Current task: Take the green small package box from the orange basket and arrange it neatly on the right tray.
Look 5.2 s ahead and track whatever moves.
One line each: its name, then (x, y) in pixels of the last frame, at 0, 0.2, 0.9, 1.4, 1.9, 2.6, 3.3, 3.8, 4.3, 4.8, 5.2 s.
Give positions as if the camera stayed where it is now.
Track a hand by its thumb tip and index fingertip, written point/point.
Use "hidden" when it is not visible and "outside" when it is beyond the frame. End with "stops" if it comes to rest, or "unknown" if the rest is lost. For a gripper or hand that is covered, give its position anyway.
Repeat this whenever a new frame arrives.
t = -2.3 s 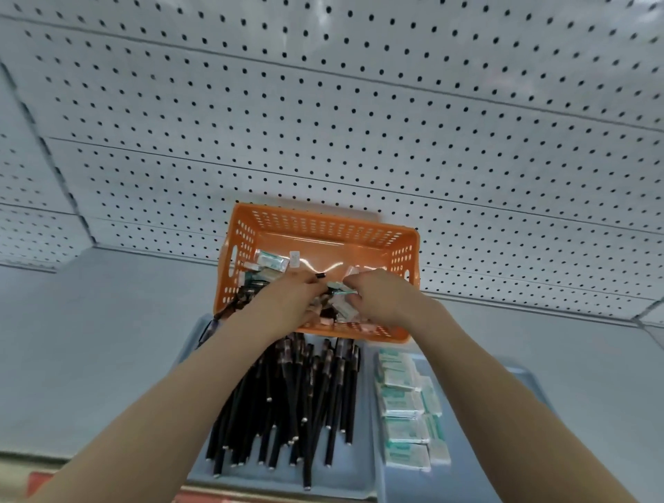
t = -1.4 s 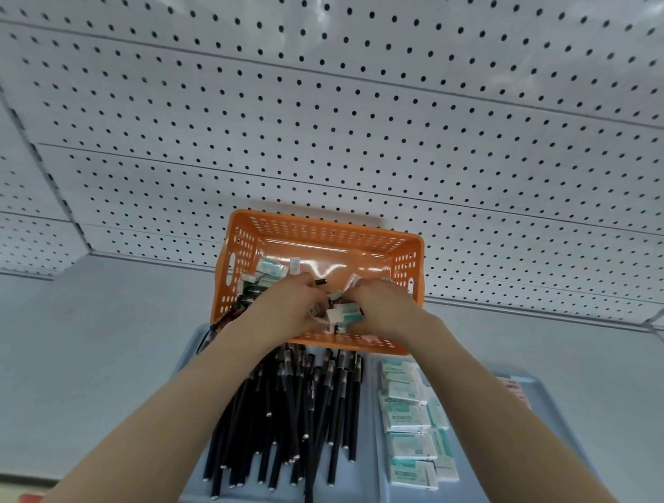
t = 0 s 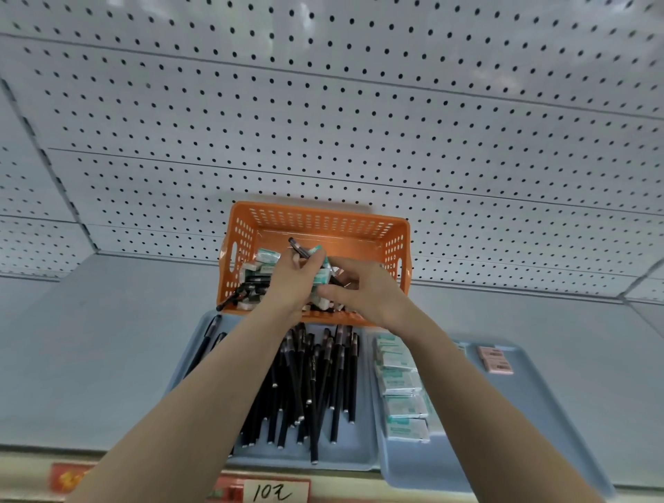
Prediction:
black pen: (306, 255) (317, 262) (365, 369) (337, 381) stops
green and white box: (323, 274) (323, 285) (297, 313) (339, 360) (372, 348) (408, 374) (434, 409) stops
small green box: hidden hidden (307, 298) (354, 333) (448, 349) hidden hidden hidden (455, 374) stops
small pink box: hidden hidden hidden hidden hidden hidden (402, 378) (436, 367) (514, 372) (502, 380) (503, 380)
small pink box: hidden hidden hidden hidden hidden (384, 330) (386, 361) (413, 357) (439, 346) (464, 365) (490, 382)
green and white box: hidden (309, 308) (276, 359) (319, 396) (371, 381) (380, 413) (390, 447) hidden hidden hidden hidden
left hand: (324, 248)/(319, 254) (332, 251)/(325, 250) (291, 278)/(293, 290) (345, 313)/(347, 318) (362, 306)/(370, 310) (403, 326)/(406, 324) (399, 363)/(407, 343) (431, 359)/(448, 351) (442, 346)/(450, 342) (455, 354)/(470, 359) (485, 364)/(489, 357)
right hand: (316, 287)/(320, 257) (332, 293)/(316, 271) (374, 375)/(377, 380) (357, 341)/(352, 329) (462, 362)/(451, 336) (407, 362)/(404, 350) (434, 409)/(439, 394) (446, 367)/(439, 362) (528, 380)/(516, 368) (519, 388)/(508, 385) (495, 368)/(487, 364)

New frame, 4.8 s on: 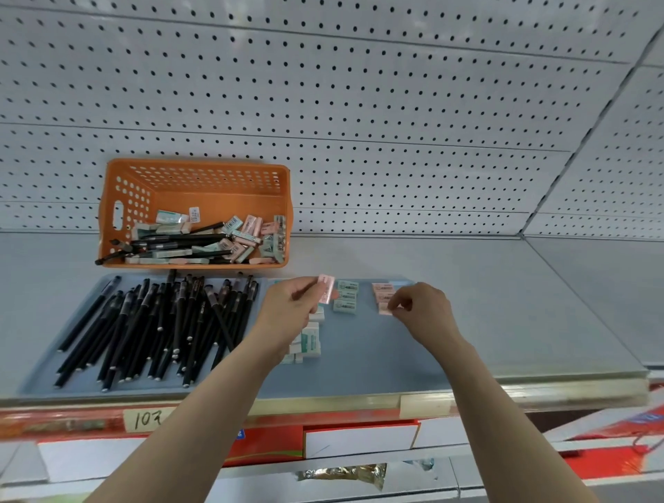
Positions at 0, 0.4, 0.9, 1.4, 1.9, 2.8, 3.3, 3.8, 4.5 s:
small pink box: (326, 288) (349, 301) (400, 327) hidden hidden hidden (393, 316) stops
green and white box: hidden hidden hidden (336, 316) (332, 285) (313, 300) stops
left hand: (321, 281)/(335, 284) (348, 286)/(352, 280) (316, 308)/(339, 281) (328, 295)/(342, 273) (299, 335)/(286, 301) (240, 284)/(245, 266) (234, 249)/(242, 214) (239, 242)/(246, 205) (231, 217)/(242, 213)
right hand: (399, 312)/(391, 311) (356, 289)/(353, 288) (411, 326)/(406, 314) (354, 304)/(356, 306) (350, 288)/(344, 281) (294, 247)/(289, 246) (259, 243)/(259, 213) (253, 240)/(254, 208) (260, 227)/(263, 205)

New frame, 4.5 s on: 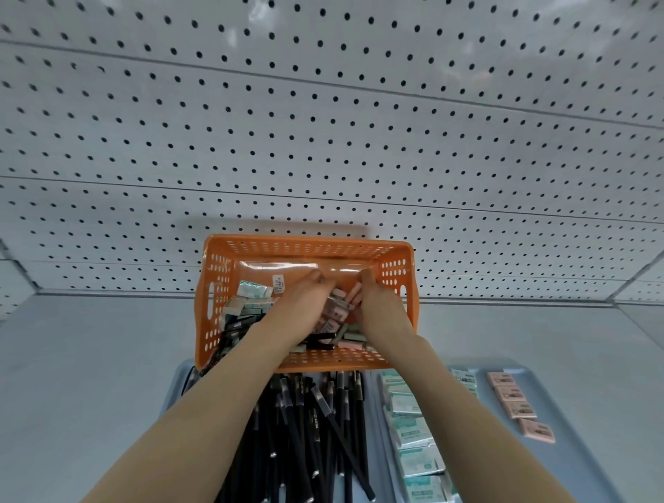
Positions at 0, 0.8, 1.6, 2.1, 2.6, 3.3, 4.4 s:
small green box: hidden (362, 281) (445, 344) (490, 445) (494, 448) (480, 425) (481, 427)
small pink box: hidden hidden (355, 325) (431, 394) (438, 406) (442, 398) (512, 377)
small pink box: hidden hidden (352, 348) (426, 415) (434, 426) (433, 421) (454, 401)
green and white box: hidden hidden hidden (414, 450) (423, 462) (423, 449) (443, 428)
left hand: (331, 294)/(339, 286) (347, 271)/(343, 256) (369, 332)/(359, 321) (443, 407)/(438, 390) (452, 421)/(444, 400) (447, 415)/(450, 395) (457, 410)/(464, 379)
right hand: (359, 302)/(359, 275) (336, 287)/(344, 257) (455, 329)/(437, 329) (499, 454)/(496, 444) (493, 436)/(485, 429) (472, 397)/(469, 374) (526, 381)/(515, 373)

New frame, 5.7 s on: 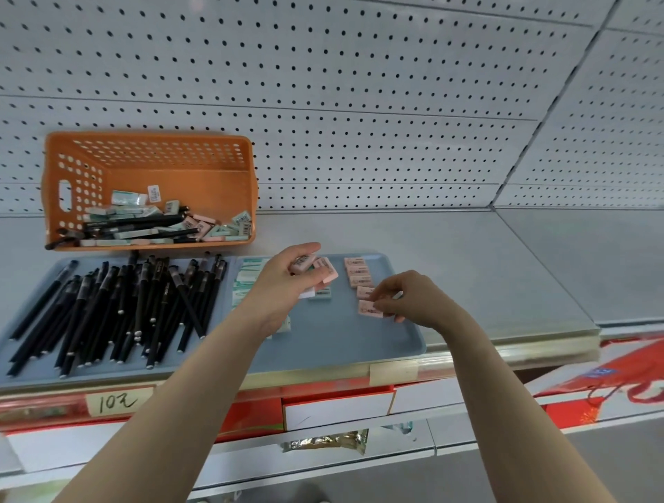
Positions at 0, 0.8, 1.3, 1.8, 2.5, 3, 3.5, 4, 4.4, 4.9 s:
small pink box: (392, 296) hidden hidden (379, 272) (366, 319) (370, 323) stops
small pink box: (325, 270) (348, 272) (357, 275) (360, 283) (360, 283) (360, 283) hidden hidden hidden hidden
small pink box: (303, 262) (298, 260) (312, 265) (309, 264) (321, 267) (331, 273) (358, 272) (364, 289) hidden hidden
green and white box: (307, 292) (302, 292) (308, 294) (306, 296) (306, 301) (314, 309) (307, 291) (319, 289) (311, 284) (294, 274)
left hand: (328, 269)/(324, 246) (304, 259)/(315, 244) (310, 263)/(318, 245) (307, 267)/(315, 247) (310, 272)/(324, 262) (319, 282)/(332, 272) (303, 280)/(319, 259) (316, 288)/(313, 246) (306, 279)/(312, 265) (252, 305)/(252, 277)
right hand: (379, 306)/(373, 303) (354, 282)/(350, 266) (370, 279)/(365, 259) (377, 278)/(379, 269) (371, 312)/(353, 302) (372, 329)/(370, 314) (365, 284)/(363, 271) (373, 289)/(376, 284) (322, 270)/(319, 270) (301, 266)/(302, 261)

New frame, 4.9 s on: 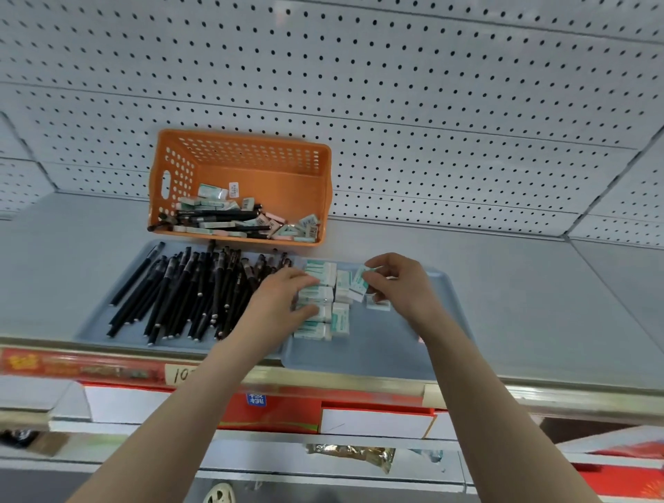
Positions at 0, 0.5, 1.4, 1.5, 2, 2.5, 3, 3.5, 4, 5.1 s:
green and white box: (359, 282) (342, 312) hidden hidden hidden hidden (341, 313) stops
bunch of black pens: (211, 217) (211, 217) (199, 215) (200, 214) (189, 197) (221, 212) (255, 175) (206, 168) (170, 188) (181, 294)
left hand: (316, 306)/(317, 279) (307, 296)/(316, 281) (173, 230)/(176, 210) (174, 231)/(178, 213) (176, 222)/(176, 212) (188, 221)/(191, 207) (192, 163)/(195, 167) (212, 163)/(217, 161) (172, 156)/(185, 168) (158, 280)/(134, 269)
right hand: (367, 275)/(367, 270) (345, 300)/(348, 293) (221, 222)/(202, 213) (220, 222)/(199, 216) (210, 205)/(207, 201) (256, 223)/(247, 217) (282, 191)/(286, 194) (216, 188)/(226, 189) (189, 217)/(216, 218) (210, 283)/(216, 264)

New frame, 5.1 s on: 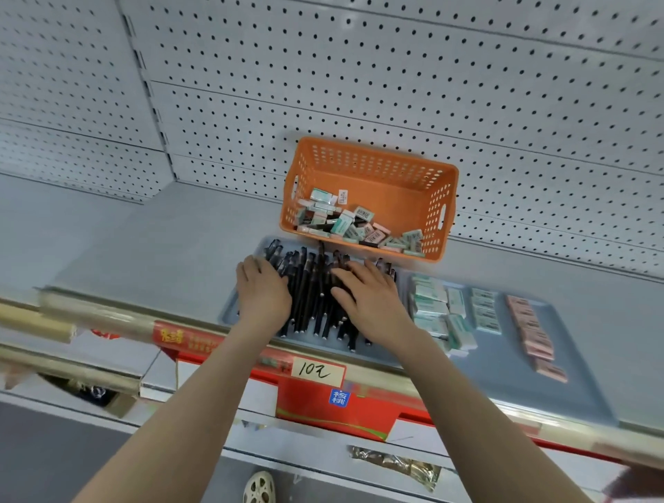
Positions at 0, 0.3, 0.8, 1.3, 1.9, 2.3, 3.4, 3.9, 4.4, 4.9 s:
green and white box: hidden hidden (340, 221) (381, 208) (376, 207) (377, 208) (465, 317) (452, 317) (449, 312) (452, 294)
green and white box: hidden hidden hidden hidden (340, 200) (356, 215) (416, 271) (406, 286) (415, 283) (407, 275)
green and white box: hidden hidden hidden hidden hidden hidden (400, 270) (389, 284) (394, 281) hidden
left hand: (280, 276)/(258, 262) (295, 266)/(267, 242) (293, 251)/(283, 235) (321, 212)/(338, 200) (321, 204)/(341, 191) (349, 214)/(353, 206) (420, 279)/(426, 251) (407, 293)/(411, 263) (412, 287)/(410, 260) (399, 274)/(413, 260)
right hand: (335, 286)/(334, 267) (333, 289)/(334, 268) (363, 216)/(358, 203) (372, 213)/(378, 206) (373, 216)/(371, 199) (372, 215)/(377, 209) (474, 321)/(469, 306) (430, 317)/(431, 315) (431, 325)/(429, 314) (466, 285)/(459, 276)

